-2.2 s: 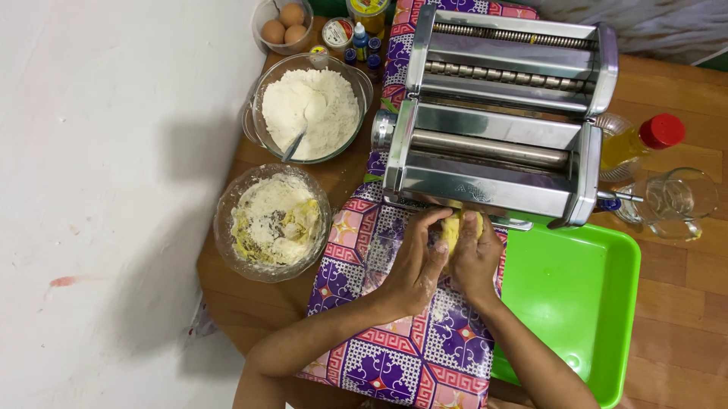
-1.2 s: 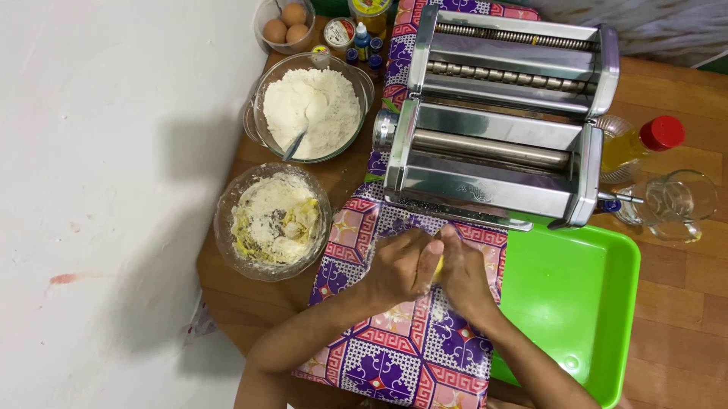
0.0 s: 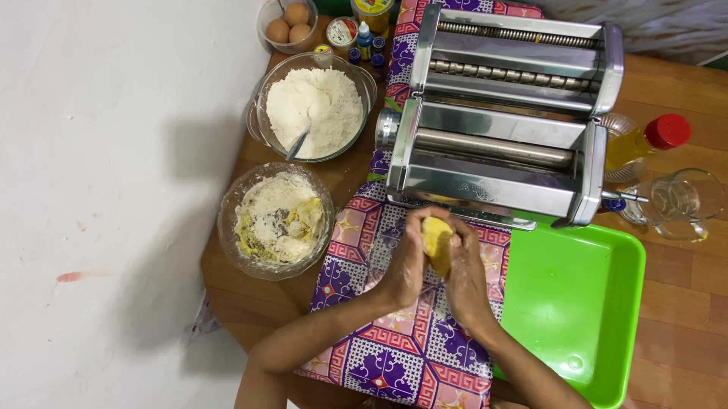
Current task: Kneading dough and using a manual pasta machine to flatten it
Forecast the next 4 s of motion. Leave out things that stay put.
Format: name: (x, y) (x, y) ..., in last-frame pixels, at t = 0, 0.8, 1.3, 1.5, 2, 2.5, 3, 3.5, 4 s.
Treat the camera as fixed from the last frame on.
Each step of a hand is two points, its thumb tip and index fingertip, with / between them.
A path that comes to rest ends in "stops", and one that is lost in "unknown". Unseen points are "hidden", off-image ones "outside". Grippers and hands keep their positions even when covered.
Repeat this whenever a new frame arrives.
yellow dough piece: (437, 242) (439, 248) (419, 260) (431, 243) (448, 249) (447, 248) (445, 278) (433, 283) (439, 262)
left hand: (403, 228)/(445, 218) (447, 226)/(451, 206) (415, 205)/(426, 251) (418, 230)/(439, 243) (459, 259)/(461, 218) (429, 248)/(432, 240) (433, 278)/(428, 276) (435, 311)/(433, 261) (451, 278)/(442, 228)
right hand: (460, 239)/(440, 226) (482, 226)/(438, 229) (472, 241)/(456, 239) (455, 249)/(442, 240) (468, 230)/(462, 257) (453, 266)/(451, 237) (450, 281)/(450, 269) (429, 319)/(437, 270) (433, 283)/(444, 231)

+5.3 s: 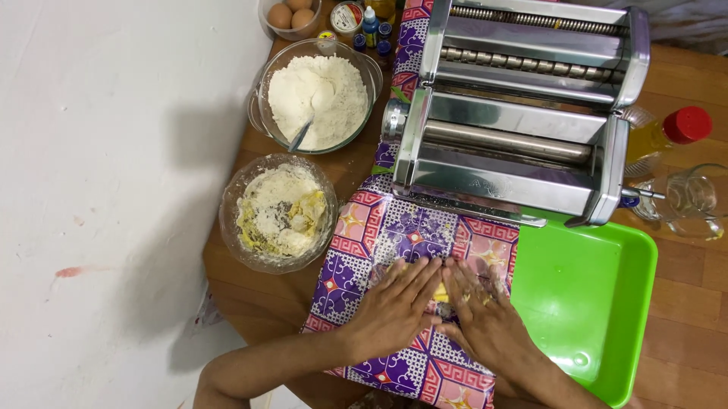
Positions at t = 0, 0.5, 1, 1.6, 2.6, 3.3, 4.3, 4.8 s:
yellow dough piece: (441, 293) (456, 271) (446, 263) (445, 250) (443, 251) (443, 270) (442, 275) (439, 277)
left hand: (441, 321)/(442, 270) (458, 259)/(448, 222) (415, 262)/(447, 250) (432, 254)/(447, 224) (441, 264)/(440, 235) (435, 295)/(435, 251) (440, 307)/(445, 255) (433, 331)/(440, 277)
right hand: (433, 329)/(444, 272) (442, 288)/(460, 232) (488, 290)/(452, 253) (481, 271)/(451, 233) (446, 264)/(450, 229) (469, 301)/(456, 262) (435, 318)/(446, 257) (436, 348)/(442, 281)

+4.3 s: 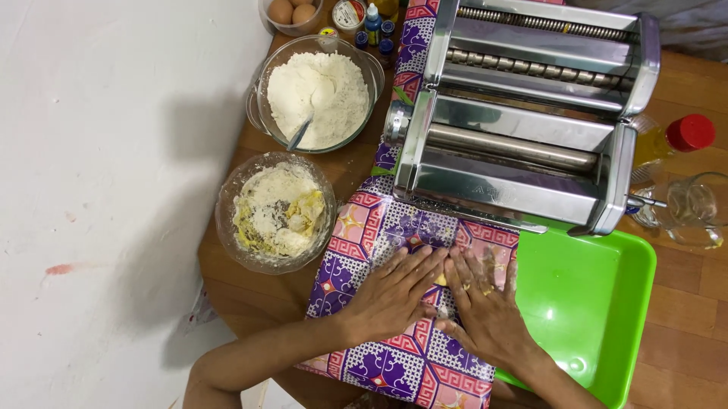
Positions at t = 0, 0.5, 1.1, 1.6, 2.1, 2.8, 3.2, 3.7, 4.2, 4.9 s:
yellow dough piece: (441, 279) (439, 281) (448, 258) (433, 278) (448, 267) (438, 273) (451, 257) (442, 279) (441, 280) (441, 268)
left hand: (439, 312)/(445, 260) (432, 336)/(440, 282) (450, 288)/(452, 230) (423, 340)/(438, 291) (417, 269)/(443, 252) (435, 331)/(438, 275) (454, 276)/(453, 225) (432, 333)/(440, 273) (436, 343)/(441, 277) (436, 329)/(441, 269)
right hand: (433, 323)/(445, 262) (434, 354)/(441, 286) (441, 293)/(457, 231) (440, 334)/(444, 290) (456, 284)/(456, 246) (439, 332)/(444, 277) (450, 281)/(461, 231) (446, 328)/(444, 277) (446, 342)/(444, 282) (450, 322)/(444, 275)

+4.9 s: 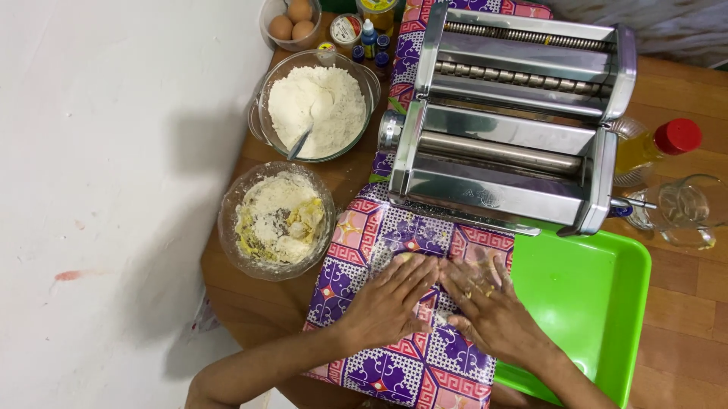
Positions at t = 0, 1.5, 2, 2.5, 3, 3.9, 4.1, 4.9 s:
yellow dough piece: (437, 269) (436, 290) (435, 291) (428, 316) (432, 262) (432, 278) (443, 281) (416, 286)
left hand: (433, 329)/(437, 270) (401, 294)/(420, 272) (432, 295)/(439, 252) (413, 328)/(428, 298) (436, 287)/(431, 241) (437, 300)/(431, 268) (451, 277)/(445, 259) (415, 224)/(423, 260)
right hand: (447, 322)/(440, 276) (450, 312)/(450, 281) (438, 298)/(441, 256) (443, 337)/(433, 300) (428, 295)/(434, 245) (443, 298)/(442, 277) (422, 294)/(421, 295) (441, 293)/(435, 269)

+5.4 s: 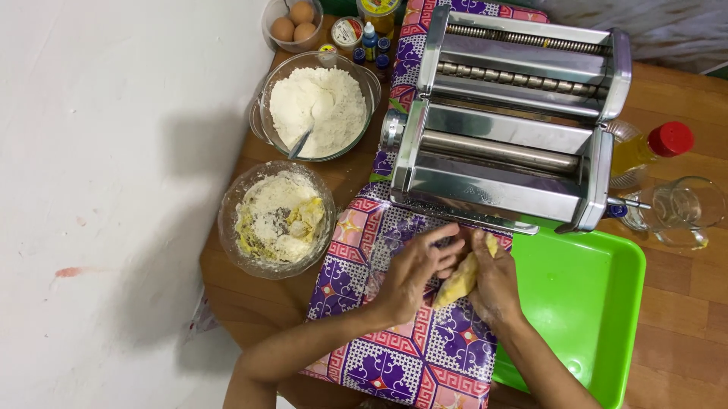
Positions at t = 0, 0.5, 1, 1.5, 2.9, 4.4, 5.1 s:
yellow dough piece: (464, 274) (474, 265) (478, 273) (466, 264) (456, 259) (445, 272) (430, 268)
left hand: (433, 250)/(454, 226) (480, 295)/(467, 269) (473, 296)/(466, 288) (452, 295)/(448, 292) (450, 277)/(444, 276) (438, 267)/(423, 250) (403, 269)/(427, 238)
right hand: (478, 229)/(466, 243) (492, 228)/(473, 240) (513, 232)/(495, 250) (454, 259)/(466, 219) (450, 277)/(464, 216) (455, 273)/(453, 254) (416, 306)/(422, 262)

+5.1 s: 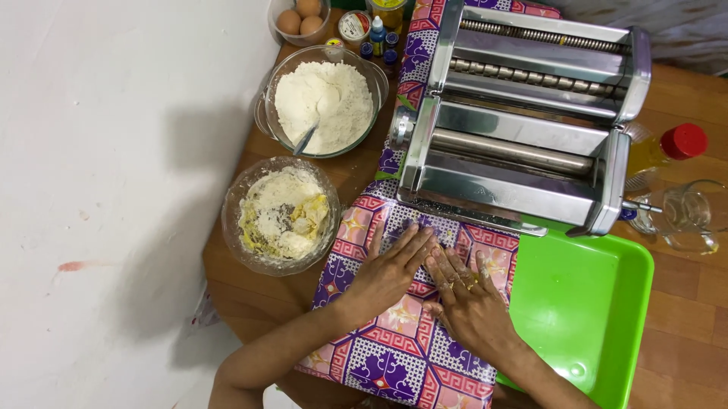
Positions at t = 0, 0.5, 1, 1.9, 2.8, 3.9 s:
yellow dough piece: (436, 267) (438, 271) (439, 269) (443, 267) (463, 258) (566, 237)
left hand: (408, 268)/(433, 237) (399, 275)/(440, 249) (399, 276)/(438, 250) (428, 268)/(422, 222) (458, 264)/(464, 242) (547, 249)/(551, 214)
right hand: (421, 306)/(429, 261) (431, 314)/(442, 262) (429, 320)/(446, 264) (469, 303)/(471, 271) (548, 283)/(545, 272) (619, 277)/(609, 255)

